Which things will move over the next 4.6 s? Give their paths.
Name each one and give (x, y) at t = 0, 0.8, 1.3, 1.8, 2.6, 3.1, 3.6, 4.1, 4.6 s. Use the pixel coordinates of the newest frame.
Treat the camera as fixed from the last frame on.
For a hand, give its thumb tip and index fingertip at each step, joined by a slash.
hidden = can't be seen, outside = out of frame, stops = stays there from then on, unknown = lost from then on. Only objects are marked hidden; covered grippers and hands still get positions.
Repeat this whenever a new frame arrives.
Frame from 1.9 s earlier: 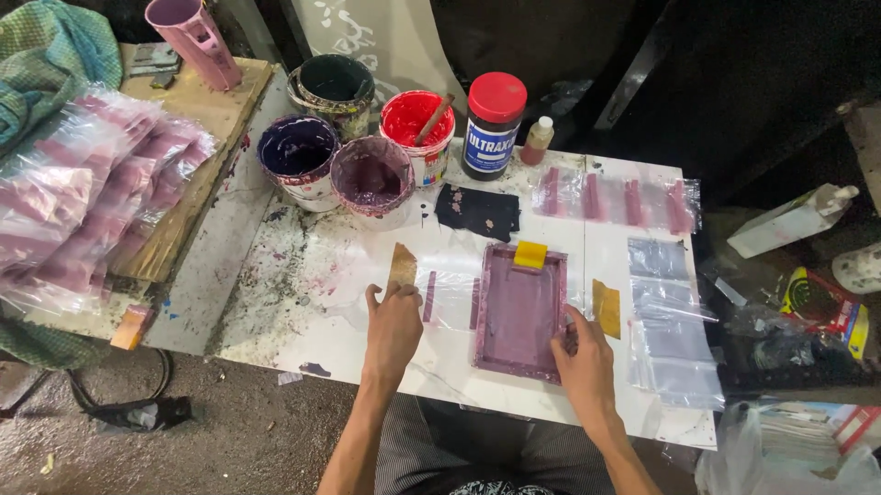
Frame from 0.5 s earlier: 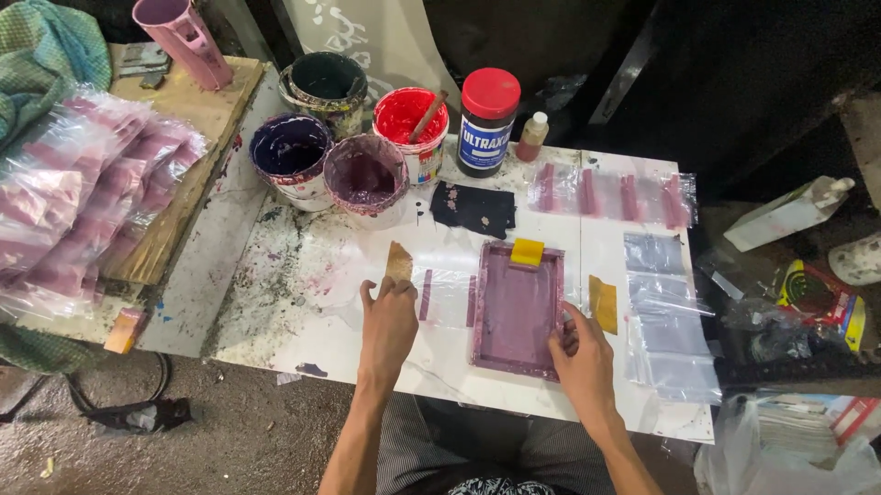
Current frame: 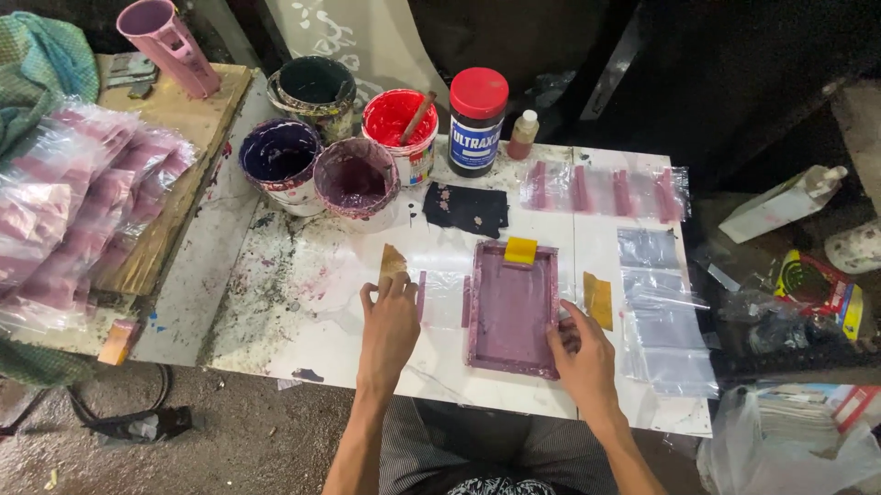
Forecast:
small yellow squeegee: (520, 250) (520, 250) (520, 250) (520, 250) (519, 250) (513, 293) (514, 262) (510, 344) (506, 257)
left hand: (409, 293)/(416, 296) (485, 372)/(478, 307) (485, 373)/(478, 306) (485, 372)/(476, 306) (480, 373)/(476, 315) (480, 373)/(476, 316) (480, 375)/(475, 318) (484, 369)/(473, 318) (484, 373)/(471, 325)
right hand: (549, 330)/(561, 303) (559, 326)/(558, 304) (557, 328)/(556, 304) (555, 326)/(555, 302) (529, 251)/(525, 227) (513, 306)/(508, 307) (517, 265)/(511, 268) (534, 355)/(509, 344) (517, 266)/(502, 257)

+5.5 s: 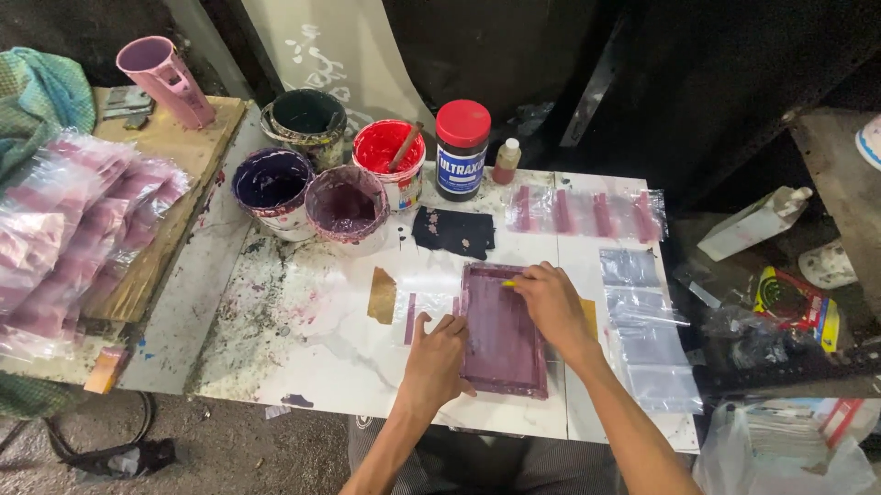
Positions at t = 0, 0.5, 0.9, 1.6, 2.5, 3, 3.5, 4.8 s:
small yellow squeegee: (512, 283) (510, 366) (503, 286) (499, 285) (508, 306) (501, 279) (551, 276) (551, 276)
left hand: (475, 396)/(459, 347) (474, 395)/(460, 348) (475, 396)/(461, 347) (472, 400)/(465, 339) (474, 398)/(465, 342) (474, 398)/(464, 342) (471, 392)/(467, 336) (426, 351)/(434, 352)
right hand: (518, 287)/(510, 288) (525, 375)/(504, 367) (509, 299)/(498, 289) (504, 292)/(496, 292) (514, 313)/(509, 316) (502, 277)/(495, 274) (540, 287)/(524, 274) (535, 363)/(545, 329)

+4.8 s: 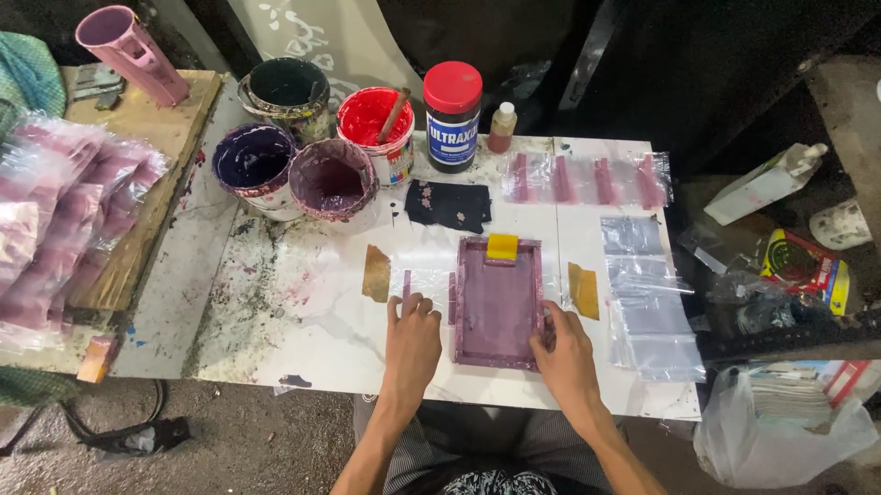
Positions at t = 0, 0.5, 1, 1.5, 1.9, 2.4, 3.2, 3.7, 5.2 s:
purple-stained screen printing frame: (498, 302) (497, 302) (501, 301) (548, 300) (549, 301) (547, 303) (546, 303) (550, 304) (555, 303)
small yellow squeegee: (502, 246) (502, 246) (502, 246) (502, 246) (502, 246) (502, 246) (502, 246) (502, 246) (547, 267)
left hand: (423, 328)/(432, 329) (426, 326)/(433, 330) (425, 328)/(433, 331) (421, 326)/(432, 333) (421, 325)/(433, 334) (422, 325)/(433, 332) (415, 329)/(431, 335) (517, 343)/(519, 318) (524, 369)/(516, 312)
right hand: (534, 337)/(544, 302) (535, 335)/(544, 301) (539, 332)/(547, 299) (588, 329)/(595, 299) (590, 336)/(597, 303) (589, 335)/(594, 305) (588, 336)/(593, 304) (585, 269)/(593, 247) (553, 271)/(542, 269)

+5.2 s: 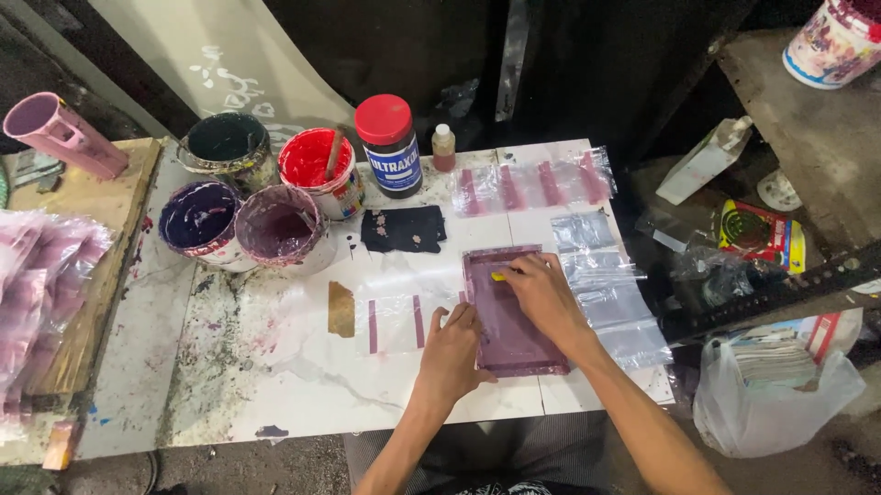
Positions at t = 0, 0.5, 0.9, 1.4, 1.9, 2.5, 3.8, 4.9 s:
small yellow squeegee: (502, 276) (515, 332) (501, 272) (517, 321) (508, 308) (505, 276) (518, 357) (496, 265)
right hand: (509, 279)/(500, 279) (526, 342)/(520, 347) (507, 277)/(503, 284) (527, 326)/(517, 328) (518, 316)/(510, 319) (513, 278)/(508, 286) (546, 362)/(521, 366) (507, 265)/(502, 275)

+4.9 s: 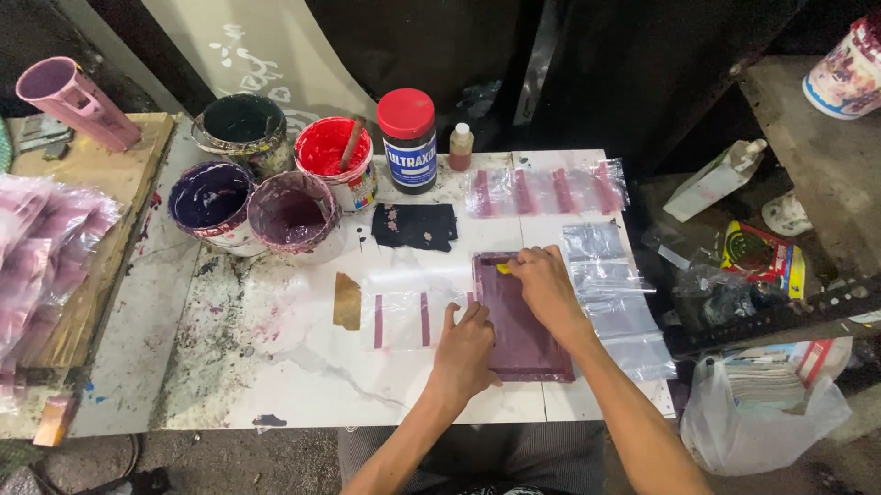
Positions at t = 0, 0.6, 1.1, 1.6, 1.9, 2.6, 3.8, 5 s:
small yellow squeegee: (507, 268) (519, 362) (533, 290) (516, 261) stops
left hand: (498, 386)/(486, 341) (500, 385)/(482, 342) (496, 389)/(484, 340) (496, 387)/(486, 339) (496, 384)/(487, 333) (441, 355)/(454, 342) (447, 349)/(455, 349) (456, 334)/(467, 319)
right hand: (518, 269)/(512, 279) (542, 367)/(515, 361) (540, 290)/(532, 294) (518, 264)/(512, 262) (531, 254)/(521, 255) (558, 336)/(561, 308) stops

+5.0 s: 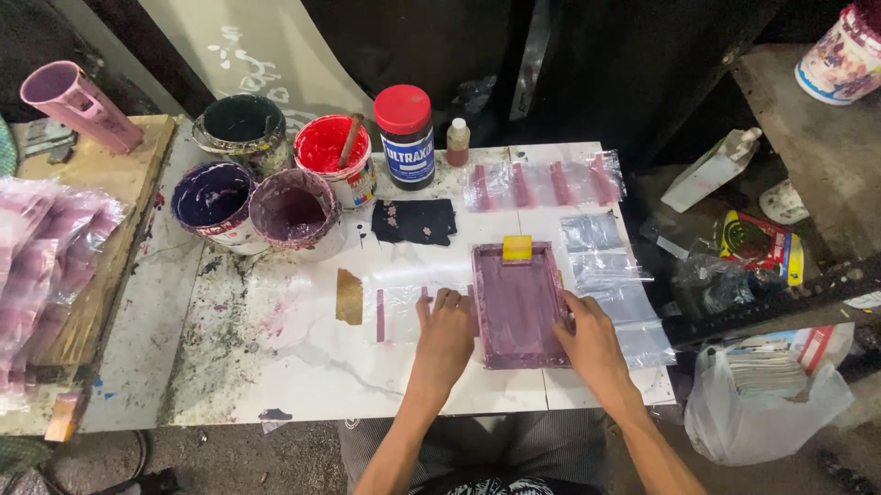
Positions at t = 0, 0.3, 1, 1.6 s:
purple-stained screen printing frame: (520, 305) (521, 304) (525, 303) (384, 323)
small yellow squeegee: (518, 247) (518, 247) (518, 247) (378, 257)
left hand: (457, 325)/(468, 311) (473, 317)/(477, 313) (482, 310)/(478, 302) (332, 335)/(348, 354)
right hand: (557, 325)/(561, 293) (558, 322)/(563, 292) (564, 305)/(562, 298) (424, 329)/(417, 321)

